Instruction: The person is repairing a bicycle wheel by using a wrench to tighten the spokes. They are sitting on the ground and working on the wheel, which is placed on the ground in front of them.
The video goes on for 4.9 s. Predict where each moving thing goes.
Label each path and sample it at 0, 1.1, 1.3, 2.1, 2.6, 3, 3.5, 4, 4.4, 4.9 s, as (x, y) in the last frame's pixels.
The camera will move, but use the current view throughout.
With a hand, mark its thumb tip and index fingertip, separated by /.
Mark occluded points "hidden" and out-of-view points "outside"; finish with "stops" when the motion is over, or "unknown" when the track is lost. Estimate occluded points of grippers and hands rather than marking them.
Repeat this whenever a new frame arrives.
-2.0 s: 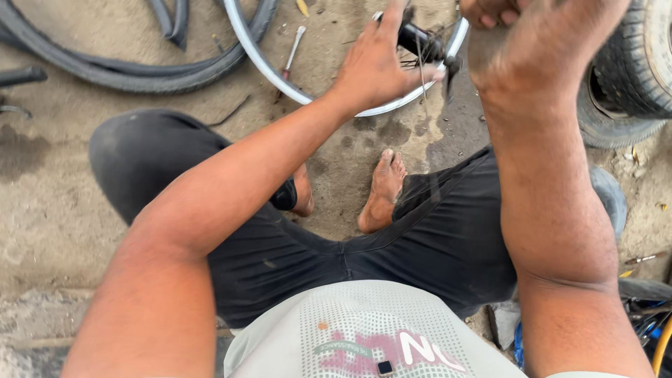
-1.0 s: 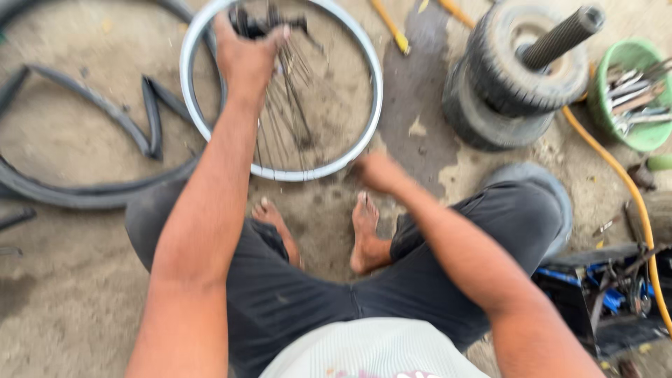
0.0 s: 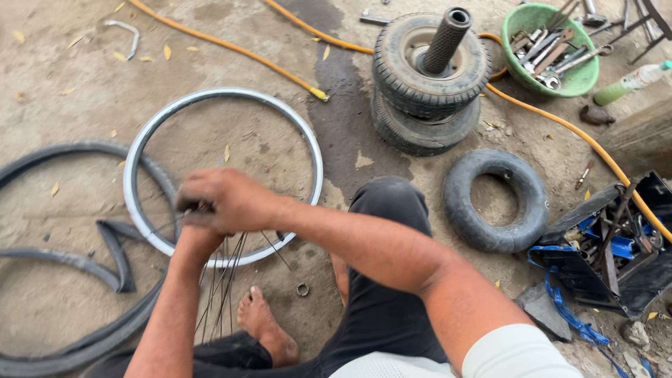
black bicycle wheel hub with loose spokes: (200, 210) (199, 169) (204, 172) (157, 196) (168, 177) (172, 167) (127, 172) (131, 168) (131, 167) (135, 164)
left hand: (229, 218)/(226, 196) (200, 173)/(196, 166) (200, 173)/(188, 154) (187, 186)/(178, 173) (188, 187)/(182, 176) (150, 162)/(138, 150) (104, 164)/(95, 155) (135, 157)/(109, 147) stops
right hand: (184, 225)/(183, 208) (190, 168)/(183, 155) (211, 124)/(211, 99) (163, 167)/(157, 149) (182, 213)/(162, 204) (216, 183)/(232, 173) (185, 246)/(191, 229) (189, 191)/(189, 191) (187, 219)/(185, 216) (185, 223)/(185, 210)

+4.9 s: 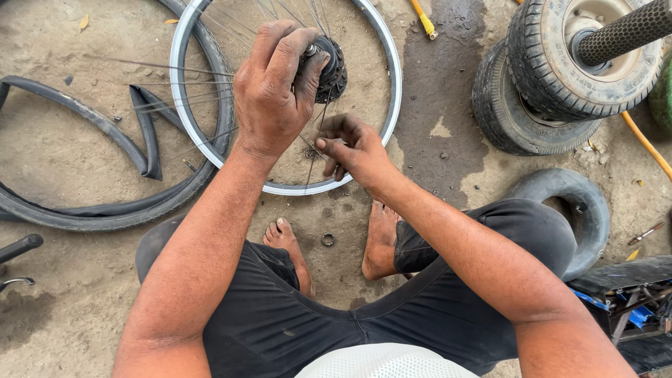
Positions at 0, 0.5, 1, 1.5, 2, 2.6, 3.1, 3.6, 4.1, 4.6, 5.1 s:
black bicycle wheel hub with loose spokes: (326, 67) (325, 72) (340, 98) (349, 123) (340, 116) (357, 123) (327, 117) (317, 113) (366, 113) (346, 116) (351, 121)
left hand: (324, 55)/(312, 33) (324, 55)/(313, 38) (336, 80)/(341, 53) (330, 89)/(342, 50) (318, 90)/(349, 37) (335, 89)/(360, 53) (309, 87)/(323, 72) (294, 78)/(309, 62) (336, 73)/(357, 52) (320, 79)/(340, 59) (327, 82)/(348, 68)
right hand: (319, 146)/(318, 129) (384, 107)/(387, 106) (359, 112)/(362, 66) (357, 54)/(368, 47) unknown

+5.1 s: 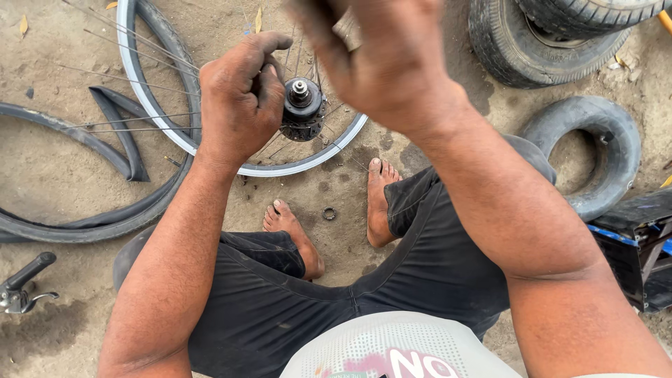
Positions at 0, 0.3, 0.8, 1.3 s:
black bicycle wheel hub with loose spokes: (301, 107) (298, 107) (297, 91) (280, 88)
left hand: (265, 65)/(283, 44) (260, 69)/(278, 39) (242, 58)/(255, 25) (225, 61)/(234, 29)

